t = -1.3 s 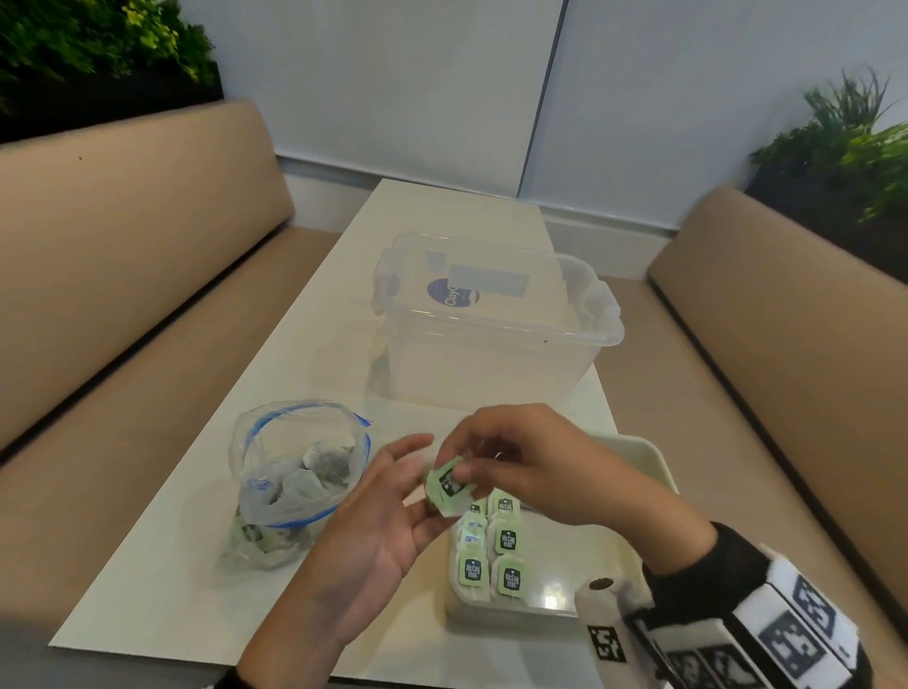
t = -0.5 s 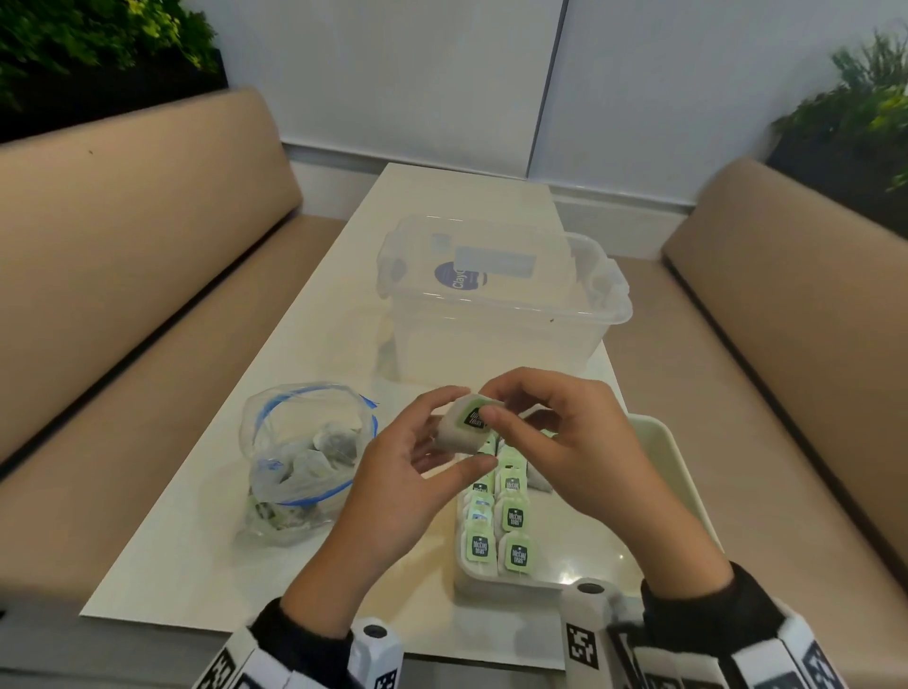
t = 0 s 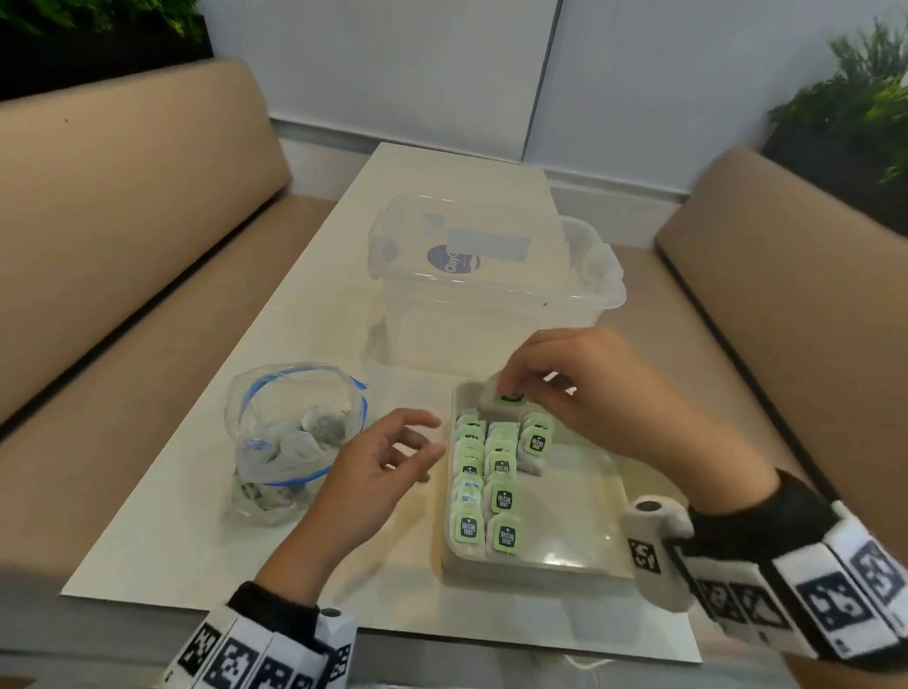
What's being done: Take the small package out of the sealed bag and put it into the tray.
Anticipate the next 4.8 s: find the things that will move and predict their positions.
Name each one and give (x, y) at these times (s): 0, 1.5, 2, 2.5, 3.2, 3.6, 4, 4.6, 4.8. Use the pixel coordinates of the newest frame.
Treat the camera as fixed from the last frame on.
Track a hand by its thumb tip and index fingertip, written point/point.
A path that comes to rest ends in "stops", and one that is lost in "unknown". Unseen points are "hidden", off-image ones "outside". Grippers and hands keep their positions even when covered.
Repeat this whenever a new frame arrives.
clear zip bag with blue seal: (294, 440) (294, 440) (294, 440) (277, 434) (288, 434) (283, 443) (274, 442) stops
tea bag with green tag: (506, 396) (534, 451) stops
small bunch of tea bags: hidden hidden hidden hidden hidden (301, 448) (271, 389) (279, 390) (292, 403)
left hand: (446, 447)/(444, 427) (391, 500)/(399, 505) (306, 517)/(219, 486) (314, 492)/(239, 435) (311, 496)/(236, 433) (319, 497)/(223, 431) (144, 472)/(71, 403) (251, 364)/(274, 349) (280, 375)/(282, 364)
right hand: (520, 378)/(495, 385) (554, 424)/(525, 424) (292, 383)/(301, 400) (274, 463)/(290, 459) (266, 473)/(280, 475) (286, 442)/(294, 429) (262, 389)/(269, 383) (244, 377)/(275, 352) (274, 360)/(306, 332)

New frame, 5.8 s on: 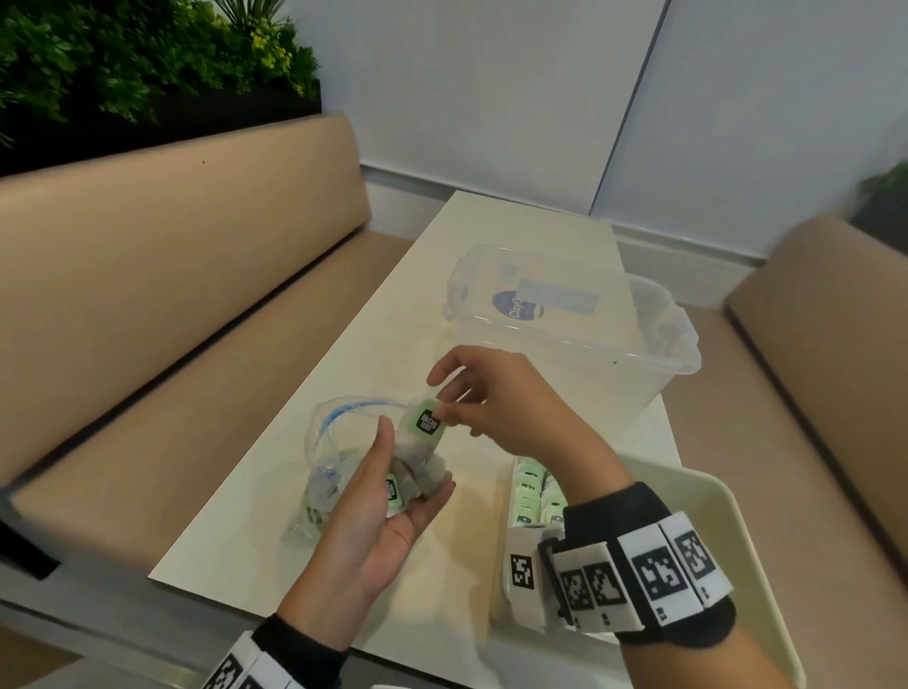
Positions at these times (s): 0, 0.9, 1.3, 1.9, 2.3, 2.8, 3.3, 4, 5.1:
tea bag with green tag: (420, 429) (513, 423) (609, 530) (597, 526) (597, 526) (597, 526) (597, 526) hidden hidden
tea bag with green tag: hidden hidden hidden (490, 503) (518, 479) (542, 480) (534, 475) (605, 550) (602, 532)
small bunch of tea bags: (402, 487) (440, 497) (455, 499) (454, 513) (482, 511) (489, 531) (505, 525) (459, 513) (522, 466)
left hand: (393, 416)/(423, 429) (472, 470)/(469, 469) (460, 486)/(476, 480) (476, 485)/(501, 478) (500, 492)/(519, 460) (524, 500)/(542, 488) (558, 531)/(562, 496) (471, 498)/(488, 468) (536, 500)/(536, 481)
right hand: (435, 406)/(430, 386) (534, 402)/(508, 413) (627, 509)/(604, 521) (595, 480)/(571, 481) (520, 460)/(499, 442) (547, 478)/(530, 472) (512, 453)/(504, 450) (627, 523)/(606, 550) (525, 455)/(520, 444)

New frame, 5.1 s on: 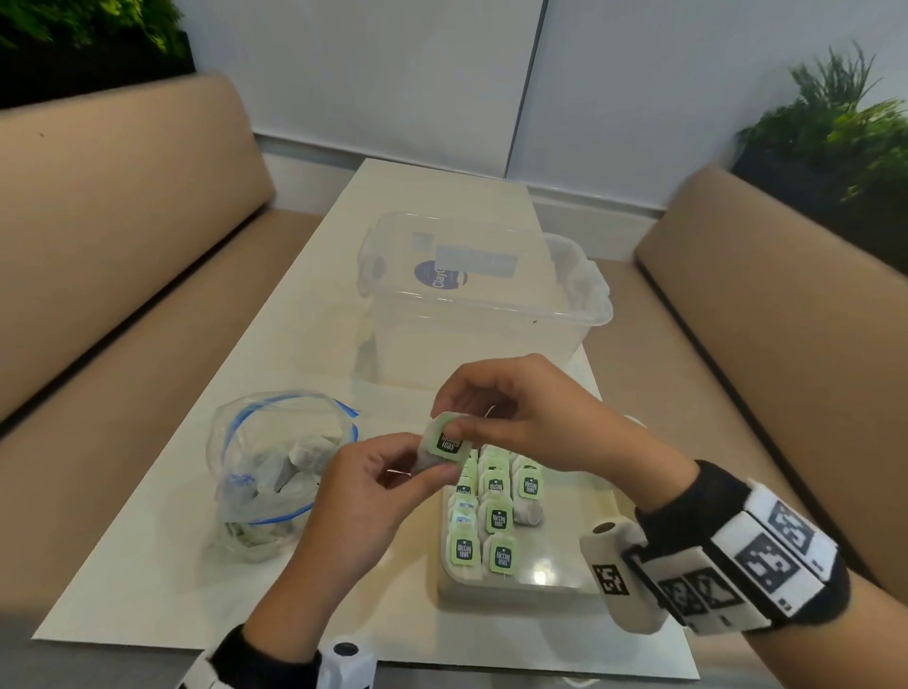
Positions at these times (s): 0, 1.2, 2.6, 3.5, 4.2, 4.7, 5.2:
clear zip bag with blue seal: (279, 469) (279, 469) (262, 463) (246, 486) (266, 511) stops
small bunch of tea bags: (445, 440) (530, 505) (529, 515) stops
bunch of tea bags: hidden hidden hidden (261, 479) (281, 445) (271, 413) (229, 371)
left hand: (461, 473)/(460, 453) (366, 532)/(389, 562) (297, 530)/(237, 468) (287, 523)/(223, 460) (246, 571)/(135, 475) (271, 468)/(189, 398) (192, 409)/(241, 356)
right hand: (446, 430)/(440, 418) (559, 476)/(527, 492) (237, 517)/(261, 503) (263, 476)/(271, 481) (293, 432)/(274, 409) (288, 401)/(261, 381) (256, 361)/(230, 326)

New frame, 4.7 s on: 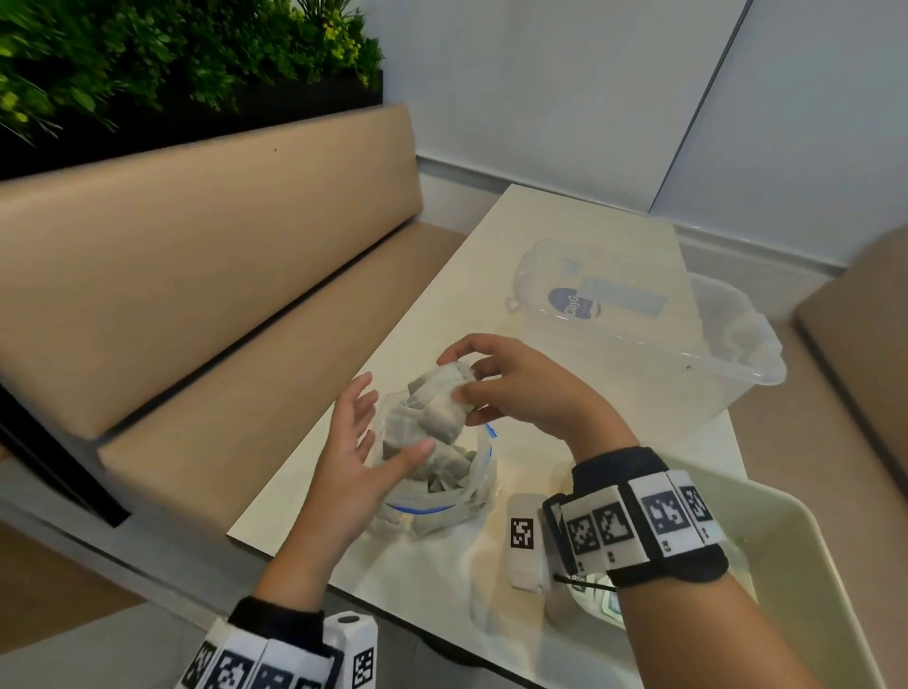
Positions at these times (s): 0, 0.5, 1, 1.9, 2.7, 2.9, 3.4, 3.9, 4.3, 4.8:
bunch of tea bags: (441, 401) (429, 357) (444, 406) (417, 454) (415, 457) (420, 458) (451, 447) (587, 476) (601, 480) (613, 477)
tea bag with green tag: hidden hidden (513, 575) hidden hidden hidden (544, 448) (626, 425) (669, 468) (687, 430)
left hand: (440, 448)/(384, 373) (419, 382)/(431, 347) (449, 384)/(464, 378) (423, 417)/(426, 414) (417, 411)/(411, 417) (426, 415)/(420, 416) (479, 421)/(469, 417) (636, 449)/(624, 438) (664, 488)/(656, 437) (660, 470)/(658, 435)
right hand: (457, 393)/(439, 371) (450, 353)/(433, 320) (445, 386)/(440, 360) outside/(503, 646) (482, 672)/(477, 658) (508, 668)/(482, 671) (567, 424)/(562, 407) (613, 452)/(626, 436) (665, 447)/(660, 444) (698, 418)/(683, 399)

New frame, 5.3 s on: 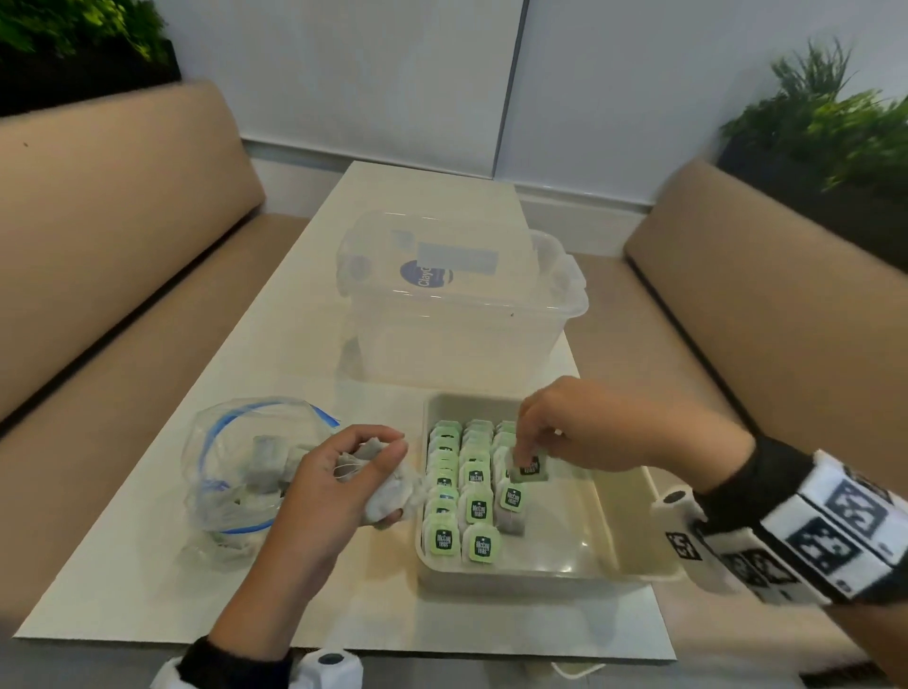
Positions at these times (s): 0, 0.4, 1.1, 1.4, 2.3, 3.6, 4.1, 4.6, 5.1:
bunch of tea bags: (383, 486) (381, 488) (418, 467) (413, 476) (418, 492) (386, 478) (390, 469) (404, 475) (407, 492)
tea bag with green tag: (526, 463) (517, 512) (504, 512) (504, 512) (504, 512) hidden hidden hidden hidden
tea bag with green tag: hidden hidden hidden hidden (406, 449) (501, 517) (495, 525) stops
left hand: (403, 443)/(404, 446) (395, 440)/(402, 451) (406, 420)/(435, 426) (408, 427)/(436, 425) (433, 476)/(439, 453) (385, 453)/(396, 454) (387, 448)/(404, 441) (403, 446)/(430, 440) (408, 450)/(433, 464)
right hand: (536, 435)/(512, 461) (551, 477)/(519, 504) (464, 455)/(425, 433) (437, 476)/(416, 467) (416, 438)/(400, 399) (550, 489)/(514, 516) (535, 475)/(496, 478) (431, 478)/(407, 456) (432, 508)/(404, 477)

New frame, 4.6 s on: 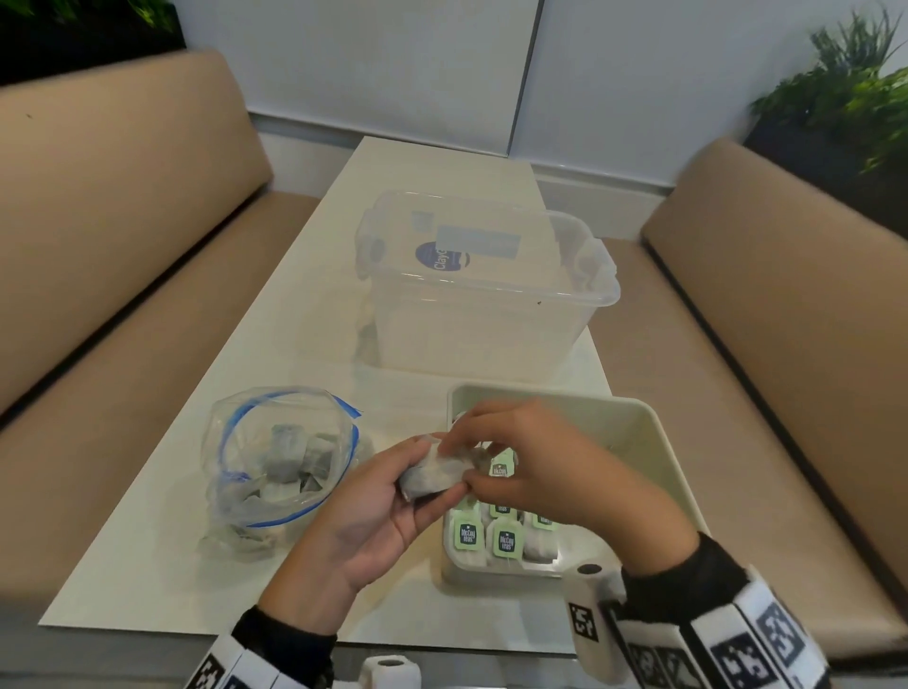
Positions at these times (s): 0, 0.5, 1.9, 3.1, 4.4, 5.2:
bunch of tea bags: (433, 472) (436, 489) (401, 458) (428, 443) (437, 477) (420, 454)
tea bag with green tag: hidden hidden (548, 512) (538, 536) stops
tea bag with green tag: hidden hidden hidden hidden (462, 441) (460, 422)
left hand: (430, 441)/(459, 435) (436, 446)/(462, 461) (404, 437)/(411, 436) (415, 432)/(433, 418) (408, 408)/(464, 446) (484, 464)/(473, 430)
right hand: (461, 476)/(436, 452) (462, 508)/(432, 474) (572, 484)/(549, 507) (481, 445)/(464, 416) (456, 410)/(440, 407) (460, 402)/(439, 380)

